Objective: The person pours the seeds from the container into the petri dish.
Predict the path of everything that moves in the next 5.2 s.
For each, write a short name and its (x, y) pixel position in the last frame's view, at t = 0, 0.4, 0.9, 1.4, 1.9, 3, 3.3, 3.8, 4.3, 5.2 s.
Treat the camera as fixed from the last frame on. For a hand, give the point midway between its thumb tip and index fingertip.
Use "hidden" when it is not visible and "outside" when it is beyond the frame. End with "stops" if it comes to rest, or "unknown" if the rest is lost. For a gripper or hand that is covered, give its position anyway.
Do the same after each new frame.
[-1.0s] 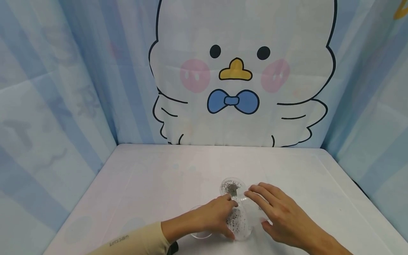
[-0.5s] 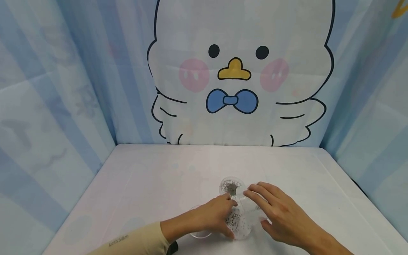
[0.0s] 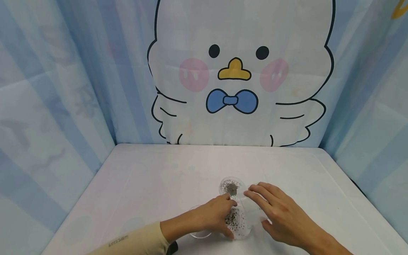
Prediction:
clear plastic seed container: (249, 212) (249, 214) (249, 215) (250, 215) (251, 215) (262, 166) (254, 165) stops
left hand: (236, 220) (236, 220) (236, 220) (236, 220) (236, 220) (236, 220) (231, 217) (214, 211) (202, 220) (202, 218)

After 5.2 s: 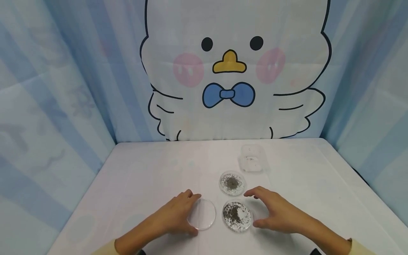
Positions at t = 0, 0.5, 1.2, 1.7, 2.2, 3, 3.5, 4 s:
clear round petri dish lid: (201, 214) (200, 213) (198, 208) (203, 204) (204, 203) (210, 203) (229, 207) (239, 215)
left hand: (201, 214) (201, 213) (203, 204) (210, 205) (212, 200) (218, 199) (234, 206) (247, 216)
right hand: (248, 208) (240, 212) (238, 213) (239, 213) (239, 213) (239, 213) (250, 205) (263, 199)

